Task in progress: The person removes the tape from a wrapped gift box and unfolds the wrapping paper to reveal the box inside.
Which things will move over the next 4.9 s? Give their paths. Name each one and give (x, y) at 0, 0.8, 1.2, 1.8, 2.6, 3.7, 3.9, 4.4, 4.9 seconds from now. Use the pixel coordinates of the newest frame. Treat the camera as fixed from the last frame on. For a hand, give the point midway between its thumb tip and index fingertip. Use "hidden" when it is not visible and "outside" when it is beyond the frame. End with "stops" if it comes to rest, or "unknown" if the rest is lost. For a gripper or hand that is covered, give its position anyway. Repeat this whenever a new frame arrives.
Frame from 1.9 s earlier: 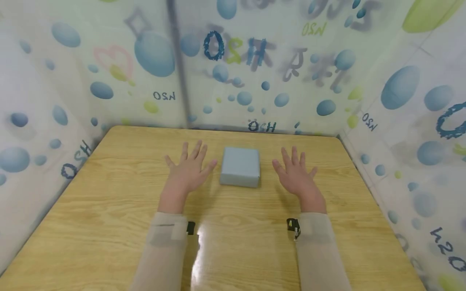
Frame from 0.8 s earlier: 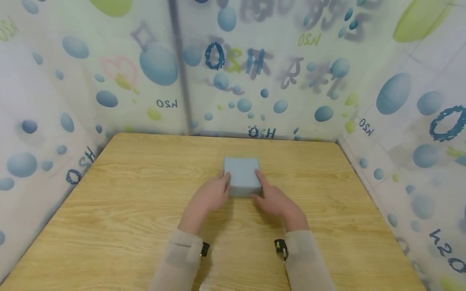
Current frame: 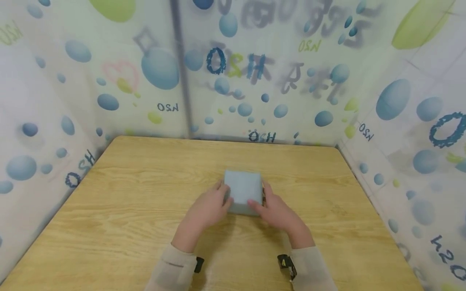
left hand: (227, 194) (230, 189) (231, 190) (240, 186) (235, 178) (229, 177) (228, 179) (226, 181) (224, 185)
right hand: (252, 189) (254, 186) (259, 181) (260, 180) (252, 183) (254, 191) stops

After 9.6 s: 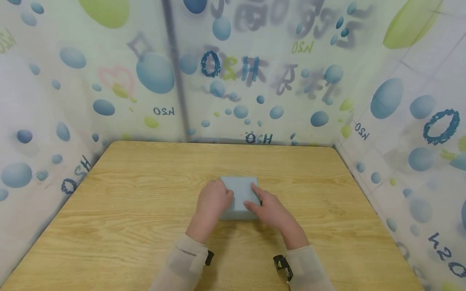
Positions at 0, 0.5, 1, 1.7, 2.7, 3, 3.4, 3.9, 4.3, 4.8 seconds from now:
light blue wrapping paper: (239, 197) (239, 197) (239, 197) (236, 198) (234, 198) (235, 198) (234, 200) (230, 204) (236, 210) (237, 210)
left hand: (222, 196) (222, 194) (219, 194) (204, 190) (190, 190) (218, 179) (219, 183) (213, 192) (220, 194) (228, 194)

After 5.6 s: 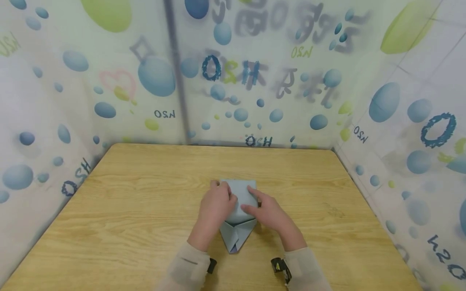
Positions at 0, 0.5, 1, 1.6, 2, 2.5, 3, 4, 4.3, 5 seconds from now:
left hand: (225, 197) (227, 199) (226, 199) (221, 196) (218, 194) (212, 195) (204, 197) (216, 178) (221, 178) (217, 187)

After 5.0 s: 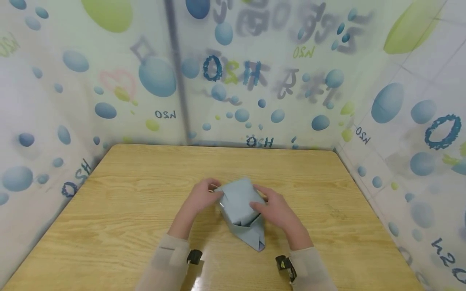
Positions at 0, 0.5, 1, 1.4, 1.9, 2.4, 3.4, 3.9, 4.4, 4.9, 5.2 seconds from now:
light blue wrapping paper: (242, 209) (238, 197) (238, 199) (238, 199) (239, 199) (239, 198) (238, 199) stops
left hand: (218, 188) (216, 195) (216, 198) (222, 194) (224, 194) (223, 195) (222, 195) (221, 196) (217, 194) (209, 192) (197, 194)

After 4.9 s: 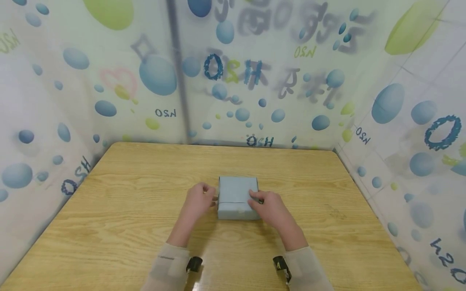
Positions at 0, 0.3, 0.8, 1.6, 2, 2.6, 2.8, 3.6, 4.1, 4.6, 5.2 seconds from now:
light blue wrapping paper: (238, 197) (235, 198) (236, 199) (240, 196) (239, 195) (239, 190) (240, 190) (239, 190) (240, 186) (240, 186) (242, 217)
left hand: (209, 191) (198, 193) (194, 199) (220, 187) (226, 178) (210, 163) (209, 164) (208, 168) (209, 165) (220, 171) (209, 206)
right hand: (245, 196) (244, 196) (245, 196) (248, 188) (251, 168) (250, 164) (256, 168) (257, 170) (258, 166) (260, 174) (268, 210)

